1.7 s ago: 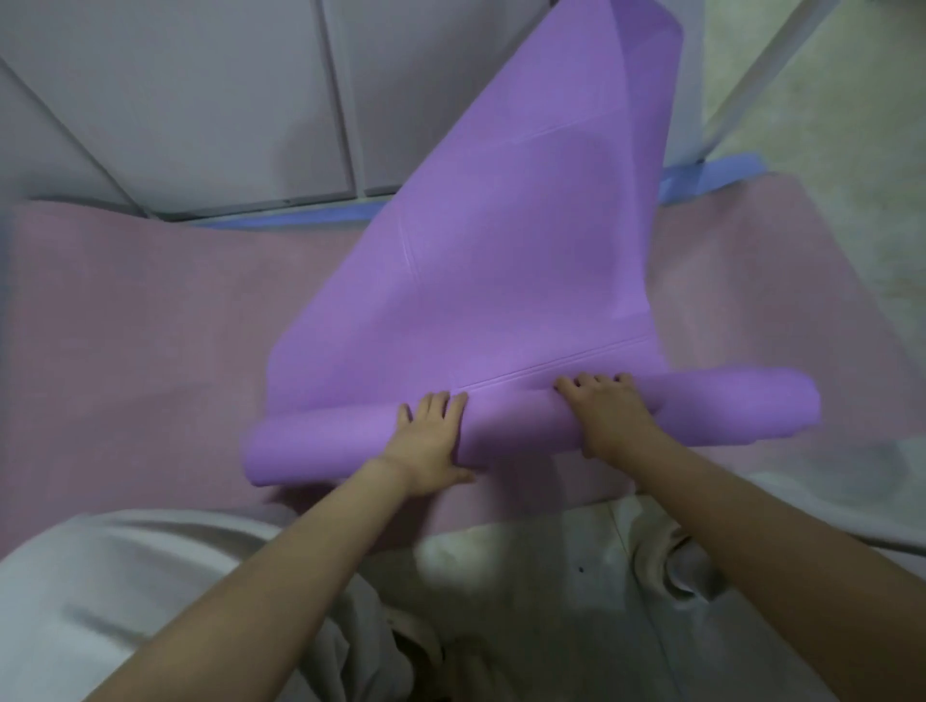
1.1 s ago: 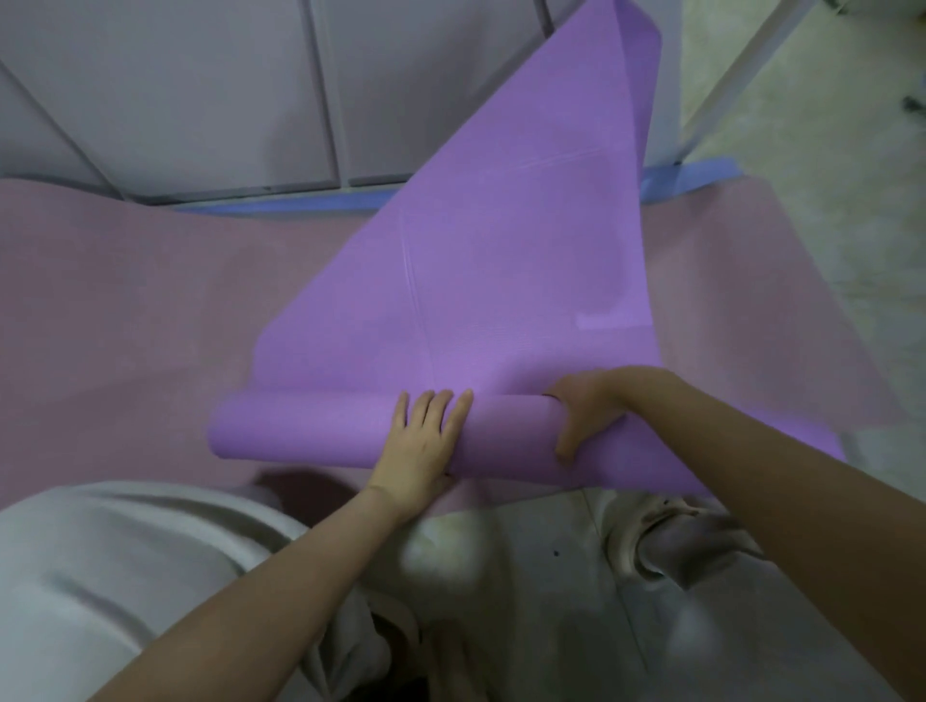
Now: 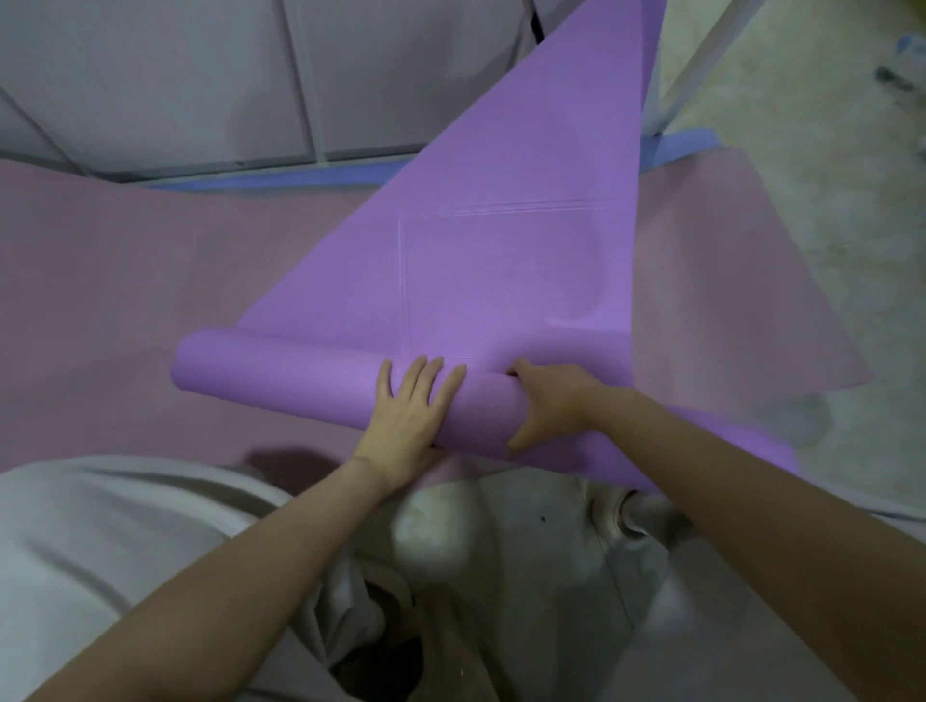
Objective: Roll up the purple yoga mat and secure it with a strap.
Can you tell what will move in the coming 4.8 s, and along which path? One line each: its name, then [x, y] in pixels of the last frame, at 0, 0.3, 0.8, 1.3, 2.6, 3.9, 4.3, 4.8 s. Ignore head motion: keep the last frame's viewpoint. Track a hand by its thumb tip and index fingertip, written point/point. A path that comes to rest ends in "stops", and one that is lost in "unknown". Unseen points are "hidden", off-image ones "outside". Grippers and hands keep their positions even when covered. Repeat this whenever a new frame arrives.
purple yoga mat: [485, 376] [481, 383] [475, 406] [484, 417] [511, 451] [505, 499] [521, 507] [518, 514]
left hand: [428, 474]/[448, 376] [424, 470]/[449, 386] [433, 437]/[459, 388] [409, 501]/[447, 394] [450, 496]/[508, 425] [444, 544]/[506, 451] [427, 588]/[494, 462] [467, 540]/[527, 477]
right hand: [504, 444]/[507, 373] [496, 451]/[505, 391] [493, 488]/[505, 401] [490, 490]/[504, 427] [508, 525]/[533, 450] [504, 558]/[524, 480] [522, 558]/[527, 507] [509, 591]/[539, 496]

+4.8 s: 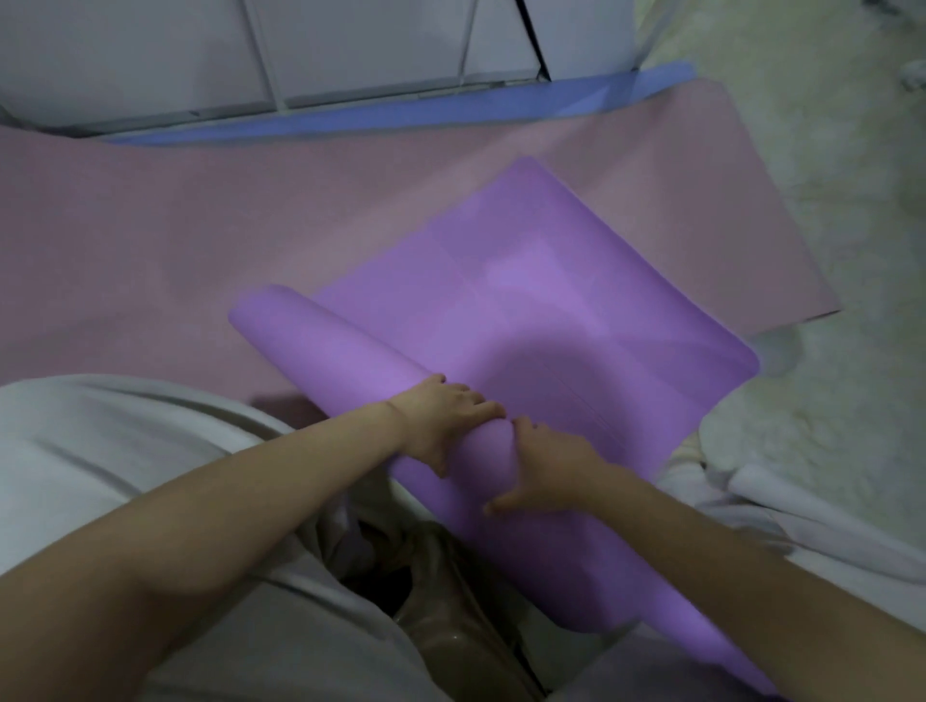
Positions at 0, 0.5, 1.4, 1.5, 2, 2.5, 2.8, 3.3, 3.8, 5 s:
purple yoga mat: [492, 441] [501, 437] [500, 428] [501, 424] [507, 420] [509, 430] [514, 434] [511, 429] [502, 429] [527, 397]
left hand: [445, 469]/[500, 408] [431, 479]/[491, 384] [453, 448]/[515, 390] [453, 442]/[514, 384] [453, 462]/[504, 366] [434, 473]/[500, 399] [469, 447]/[533, 390] [449, 452]/[512, 368] [428, 465]/[498, 385] [481, 348]/[459, 345]
right hand: [484, 507]/[512, 424] [493, 475]/[507, 440] [492, 493]/[530, 399] [492, 489]/[529, 388] [504, 449]/[532, 411] [494, 449]/[522, 431] [500, 496]/[551, 394] [512, 468]/[541, 424] [496, 445]/[523, 433] [548, 432]/[566, 394]

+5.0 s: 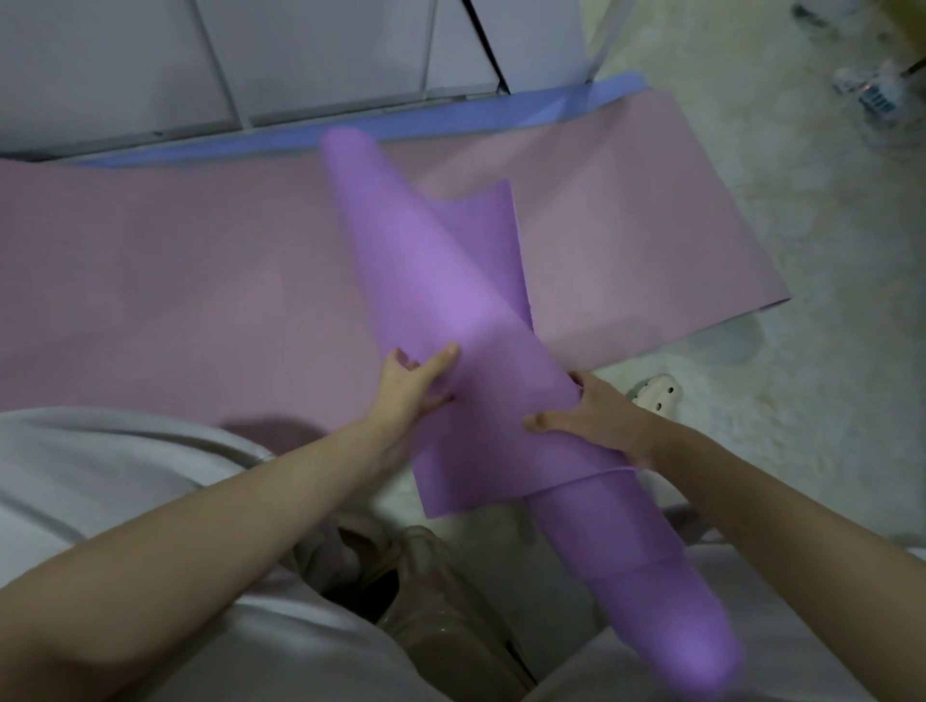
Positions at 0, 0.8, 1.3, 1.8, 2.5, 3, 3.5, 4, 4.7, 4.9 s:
purple yoga mat: [499, 391] [424, 301] [397, 339] [408, 327] [403, 323] [400, 327] [373, 280] [369, 294] [383, 241] [405, 209]
left hand: [452, 347]/[432, 345] [419, 300]/[439, 296] [374, 304]/[385, 320] [381, 306]/[398, 325] [388, 289]/[373, 304] [358, 285]/[394, 302] [390, 271]/[355, 287] [323, 259]/[355, 273] [410, 279]/[364, 262] [421, 297]/[371, 238]
right hand: [520, 422]/[537, 387] [460, 400]/[487, 305] [419, 409]/[450, 337] [425, 376]/[450, 330] [379, 376]/[433, 304] [403, 364]/[429, 328] [373, 380]/[430, 271] [391, 359]/[418, 277] [356, 311]/[437, 220] [367, 273]/[437, 221]

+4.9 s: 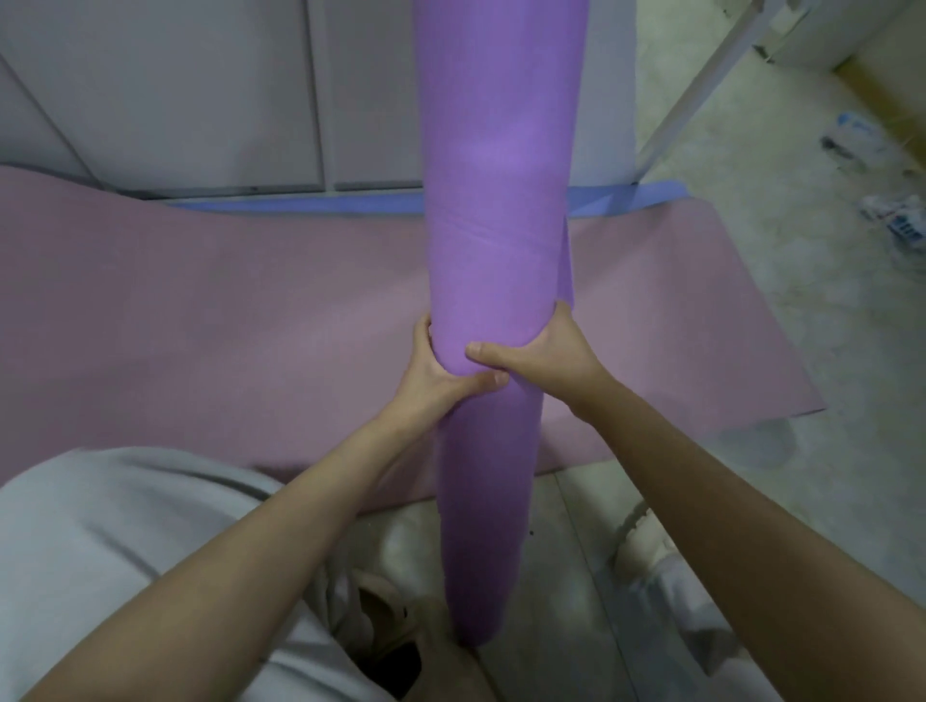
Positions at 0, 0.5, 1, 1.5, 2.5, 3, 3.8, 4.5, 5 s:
purple yoga mat: [495, 297] [505, 275] [502, 196] [483, 173] [409, 8] outside outside outside outside
left hand: [505, 379]/[455, 315] [501, 296]/[475, 255] [494, 317]/[454, 241] [395, 203]/[421, 163] [351, 72]/[350, 79] [452, 111]/[379, 43] outside unknown
right hand: [460, 351]/[513, 306] [476, 369]/[512, 292] [465, 349]/[522, 257] [444, 330]/[509, 219] [421, 243]/[459, 60] [459, 175]/outside outside unknown

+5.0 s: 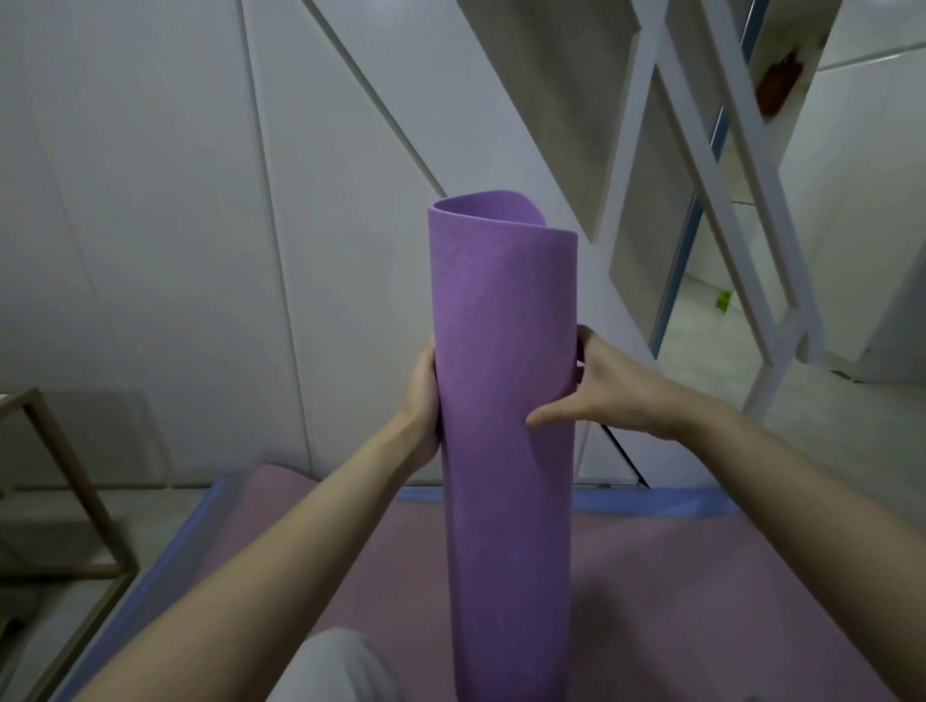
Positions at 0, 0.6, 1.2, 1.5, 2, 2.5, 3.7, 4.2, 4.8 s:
purple yoga mat: [506, 434] [480, 449] [500, 470] [495, 487] [493, 533] [499, 548] [486, 583] [500, 592] [489, 597]
left hand: [451, 343]/[494, 350] [420, 306]/[466, 319] [436, 306]/[484, 326] [455, 288]/[505, 312] [441, 380]/[489, 385] [456, 405]/[499, 409] [470, 427]/[468, 451] [506, 481]/[507, 485] [463, 474]/[473, 502]
right hand: [521, 417]/[529, 325] [492, 336]/[496, 315] [580, 283]/[522, 311] [546, 318]/[510, 328] [542, 386]/[520, 364] [550, 394]/[529, 384] [516, 450]/[547, 448] [563, 496]/[548, 472] [538, 492]/[536, 467]

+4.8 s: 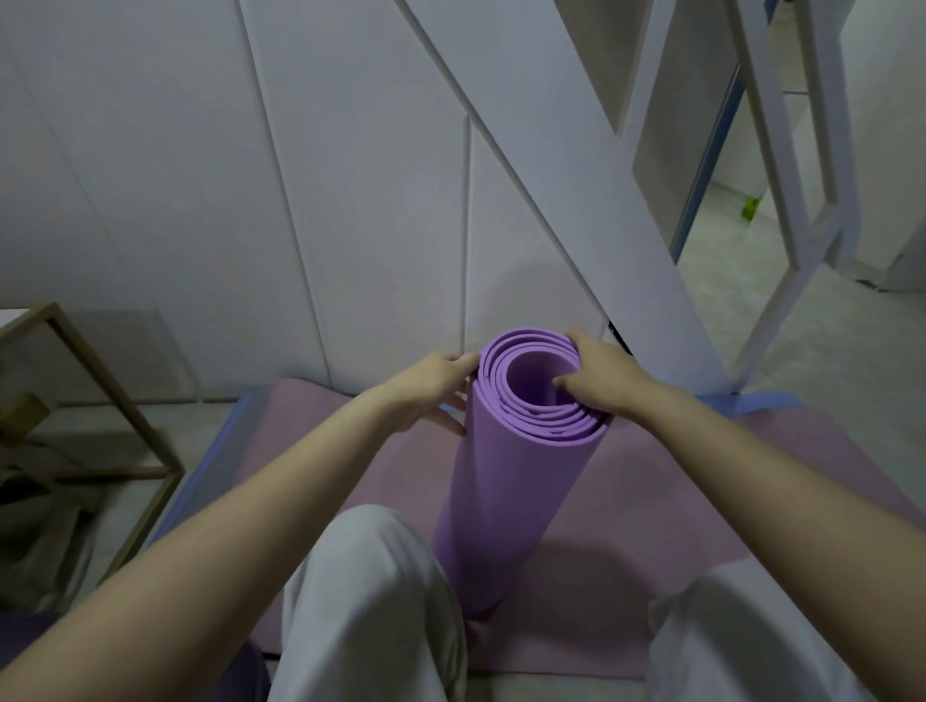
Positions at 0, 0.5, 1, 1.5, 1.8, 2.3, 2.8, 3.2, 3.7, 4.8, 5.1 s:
purple yoga mat: [509, 470] [494, 463] [490, 463] [477, 472] [420, 433] [245, 490] [175, 572] [193, 572] [329, 435] [427, 442] [433, 444]
black loop strap: hidden hidden hidden hidden hidden hidden outside outside [166, 465] [413, 375] [415, 380]
left hand: [483, 360]/[493, 388] [393, 378]/[405, 391] [473, 332]/[450, 381] [463, 378]/[461, 351] [399, 336]/[395, 307] [218, 445]/[197, 420] outside/[23, 680] [6, 686]/[18, 696] [104, 421]/[118, 425] [390, 323]/[375, 327] [401, 329]/[391, 330]
right hand: [556, 378]/[555, 355] [538, 380]/[532, 355] [516, 385]/[515, 356] [475, 376]/[481, 352] [424, 336]/[431, 319] [242, 426]/[247, 391] [175, 512]/[170, 482] [190, 511]/[184, 481] [344, 358]/[342, 328] [434, 334]/[444, 314] [413, 352]/[453, 328]

